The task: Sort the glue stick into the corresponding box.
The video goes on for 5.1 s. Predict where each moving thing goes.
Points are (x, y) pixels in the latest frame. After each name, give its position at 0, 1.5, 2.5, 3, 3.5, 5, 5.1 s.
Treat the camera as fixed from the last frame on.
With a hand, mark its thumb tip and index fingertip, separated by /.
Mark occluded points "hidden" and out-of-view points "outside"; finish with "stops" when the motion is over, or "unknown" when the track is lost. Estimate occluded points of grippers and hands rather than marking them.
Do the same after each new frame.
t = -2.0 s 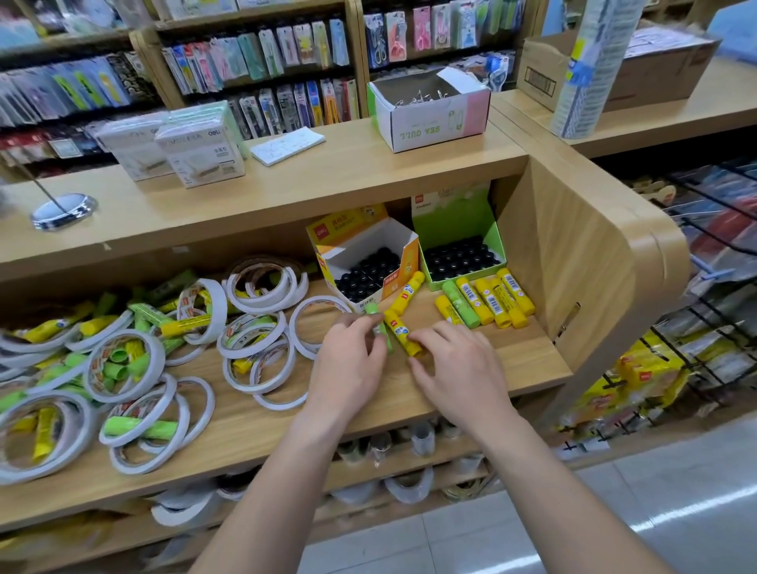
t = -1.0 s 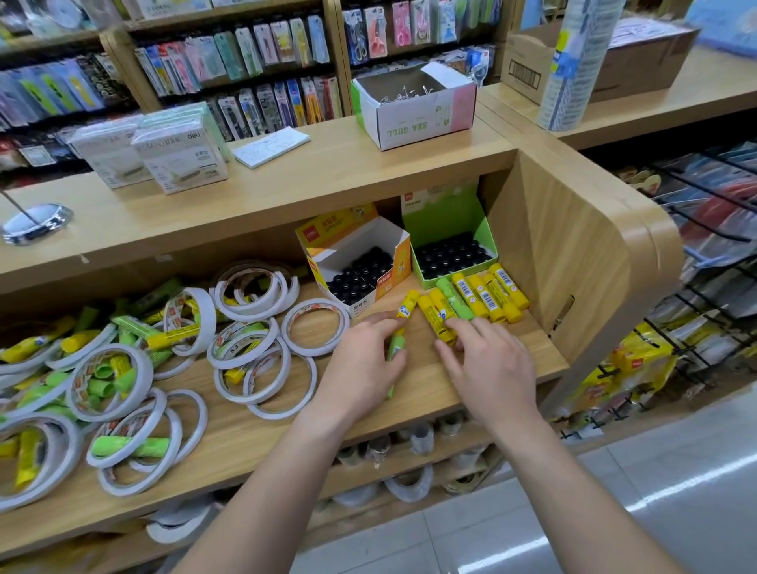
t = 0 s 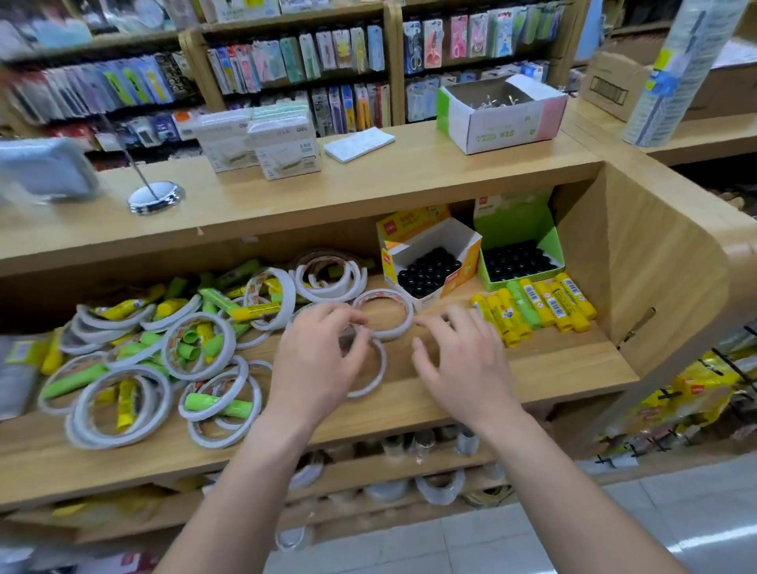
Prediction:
green glue stick: (219, 406) (197, 403) (109, 402) (44, 435) (79, 400) (84, 410) (60, 420)
yellow glue stick: (125, 404) (125, 404) (125, 404) (125, 404) (125, 404) (106, 393) (72, 390)
green glue stick: hidden hidden (192, 334) (95, 419) (171, 404) (134, 364) (134, 360)
wide white tape roll: (121, 406) (121, 406) (121, 406) (118, 411) (172, 384) (150, 391) (150, 391)
left hand: (365, 329)/(363, 320) (194, 404)/(198, 378) (112, 403)/(104, 393) (49, 433)/(47, 417) (96, 397)/(86, 394) (92, 411)/(83, 388) (72, 415)/(58, 385)
right hand: (421, 340)/(419, 323) (212, 434)/(225, 385) (181, 342)/(187, 331) (64, 469)/(84, 402) (153, 427)/(164, 402) (118, 383)/(142, 366) (122, 379)/(138, 362)

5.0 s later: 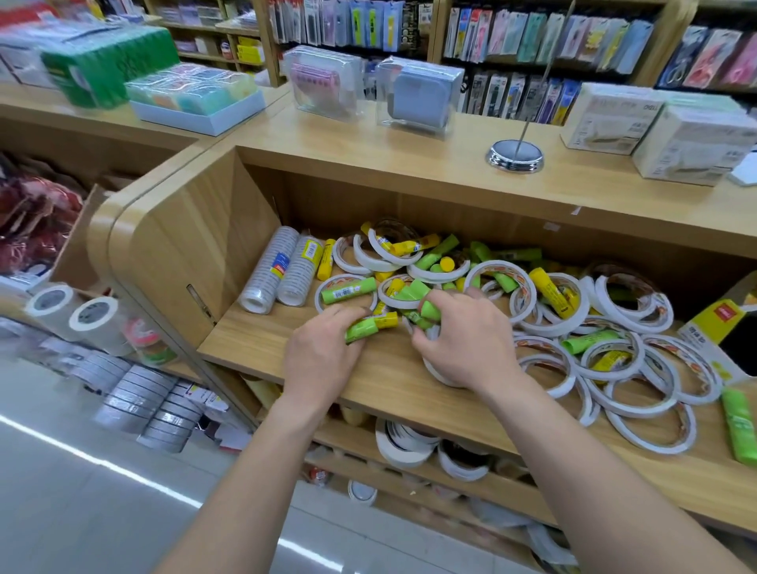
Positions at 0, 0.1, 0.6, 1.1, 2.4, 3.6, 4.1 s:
green glue stick: (361, 329) (347, 331) (343, 296) (332, 291) (571, 353) hidden hidden
yellow glue stick: (381, 322) (362, 308) (342, 285) hidden (592, 342) outside (751, 405)
green glue stick: (349, 290) (349, 290) (364, 296) (362, 288) (618, 343) outside outside
green glue stick: (431, 311) (428, 307) (415, 289) (388, 298) (749, 382) outside outside
yellow glue stick: hidden (382, 307) (382, 307) (375, 316) (691, 394) outside outside
left hand: (367, 334)/(367, 309) (359, 331)/(354, 298) (354, 297)/(336, 282) (351, 297)/(335, 277) (602, 362)/(598, 379) outside/(737, 403) outside/(746, 409)
right hand: (412, 322)/(429, 315) (411, 319)/(422, 308) (406, 289)/(404, 274) (374, 316)/(369, 296) (706, 365)/(717, 371) outside outside

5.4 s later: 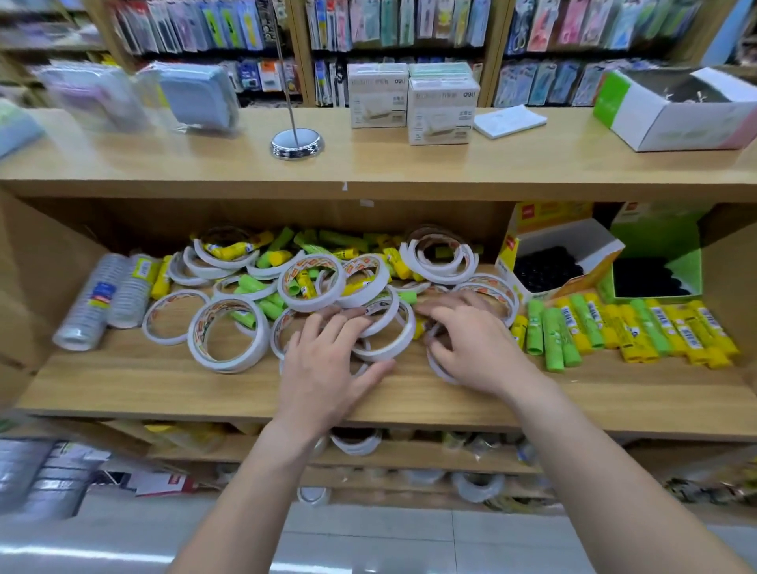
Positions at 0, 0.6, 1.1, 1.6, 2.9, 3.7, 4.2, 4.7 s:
yellow glue stick: (419, 327) (407, 286) (405, 297) (429, 287) (375, 277) (314, 266) (318, 289) (335, 276)
green glue stick: (400, 297) (400, 297) (400, 297) (391, 294) (366, 301) (300, 299) (305, 319) (328, 306)
left hand: (391, 359)/(366, 324) (384, 378)/(357, 352) (366, 375)/(340, 356) (372, 329)/(349, 289) (371, 278)/(371, 257) (292, 271)/(283, 264) (295, 292)/(286, 284) (317, 278)/(308, 272)
right hand: (429, 337)/(415, 306) (403, 290)/(403, 273) (397, 305)/(396, 283) (414, 300)/(415, 296) (386, 283)/(380, 269) (373, 330)/(375, 316) (371, 331)/(381, 329) (370, 358)/(390, 338)

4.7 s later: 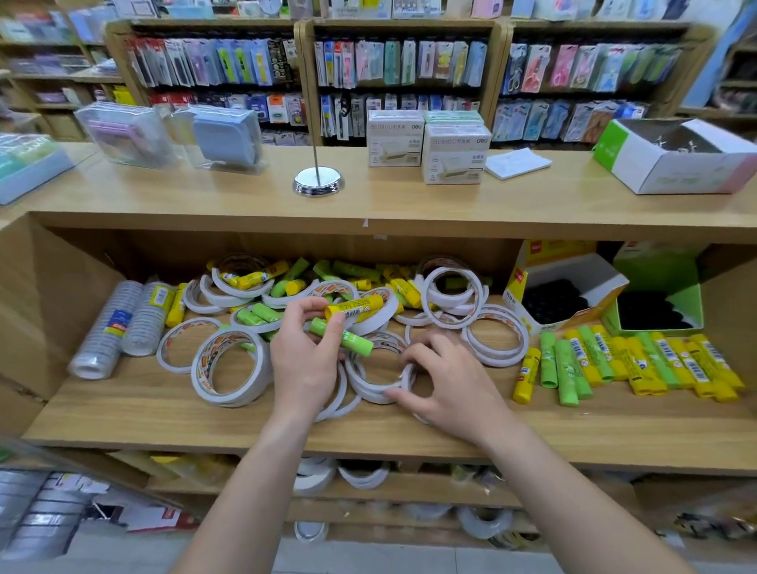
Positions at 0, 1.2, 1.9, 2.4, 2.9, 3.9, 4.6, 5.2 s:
yellow glue stick: (355, 308) (339, 292) (444, 322) (584, 353) stops
green glue stick: (343, 336) (325, 322) (418, 348) (555, 342) hidden hidden hidden hidden
pair of yellow glue sticks: (406, 292) (406, 286) (502, 300) (596, 336) (603, 334) (595, 336) stops
bunch of green and yellow glue sticks: hidden hidden hidden hidden hidden (399, 302) (395, 298) (380, 299)
left hand: (336, 310)/(327, 303) (321, 296)/(313, 291) (423, 320)/(417, 309) (572, 338)/(549, 311) (551, 355)/(551, 355) (361, 391)/(331, 345) (365, 358)/(328, 339) (334, 361)/(305, 353)
right hand: (387, 389)/(404, 368) (396, 297)/(411, 272) (497, 319)/(497, 297) (593, 345)/(608, 322) (592, 364)/(583, 343) (394, 311)/(394, 280) (388, 309)/(401, 292) (363, 307)/(388, 297)

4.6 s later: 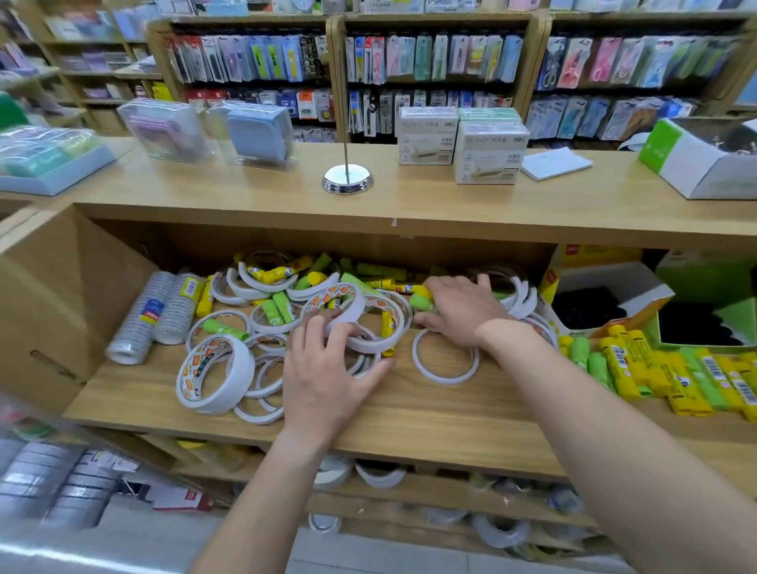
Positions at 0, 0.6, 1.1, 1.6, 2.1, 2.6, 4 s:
bunch of green and yellow glue sticks: (420, 299) (405, 299) (398, 300) (417, 314) (428, 284) (382, 281) (655, 380)
green glue stick: hidden hidden (351, 289) (386, 306) (388, 304) (340, 283) (528, 361)
left hand: (388, 359)/(351, 337) (357, 360)/(328, 350) (357, 363)/(333, 313) (389, 298)/(386, 268) (392, 306)/(384, 290) (342, 276)/(327, 275) (541, 368)/(535, 338)
right hand: (412, 311)/(426, 293) (387, 307)/(412, 298) (384, 321)/(398, 305) (408, 325)/(422, 307) (416, 293)/(428, 277) (372, 289)/(389, 288) (627, 376)/(655, 363)

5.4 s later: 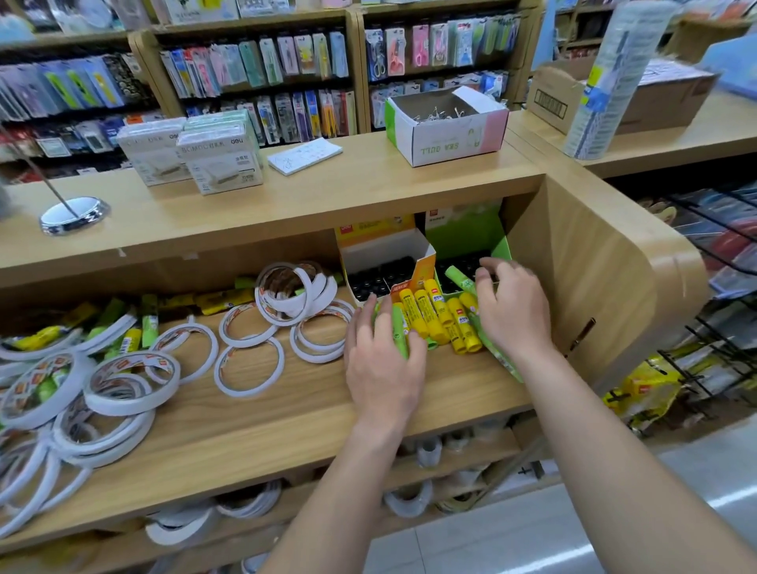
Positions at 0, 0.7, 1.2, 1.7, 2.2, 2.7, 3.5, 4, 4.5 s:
green glue stick: (400, 331) (394, 339) (395, 361) (399, 365) (445, 391) (424, 366) (386, 346) (414, 377) (414, 377)
thin white tape ring: (285, 292) (285, 292) (285, 292) (285, 292) (285, 292) (285, 292) (285, 292) (274, 291) (222, 320)
left hand: (410, 328)/(386, 297) (409, 335)/(381, 298) (414, 385)/(376, 321) (378, 426)/(379, 397) (407, 430)/(391, 375) (399, 429)/(382, 356) (328, 425)/(332, 372) (166, 389)/(148, 343) (237, 357)/(213, 301)
right hand: (485, 269)/(483, 263) (482, 304)/(496, 281) (476, 373)/(510, 328) (389, 379)/(401, 348) (441, 401)/(443, 381) (404, 408)/(409, 361) (369, 387)/(372, 348) (254, 306)/(288, 282) (259, 336)/(261, 306)

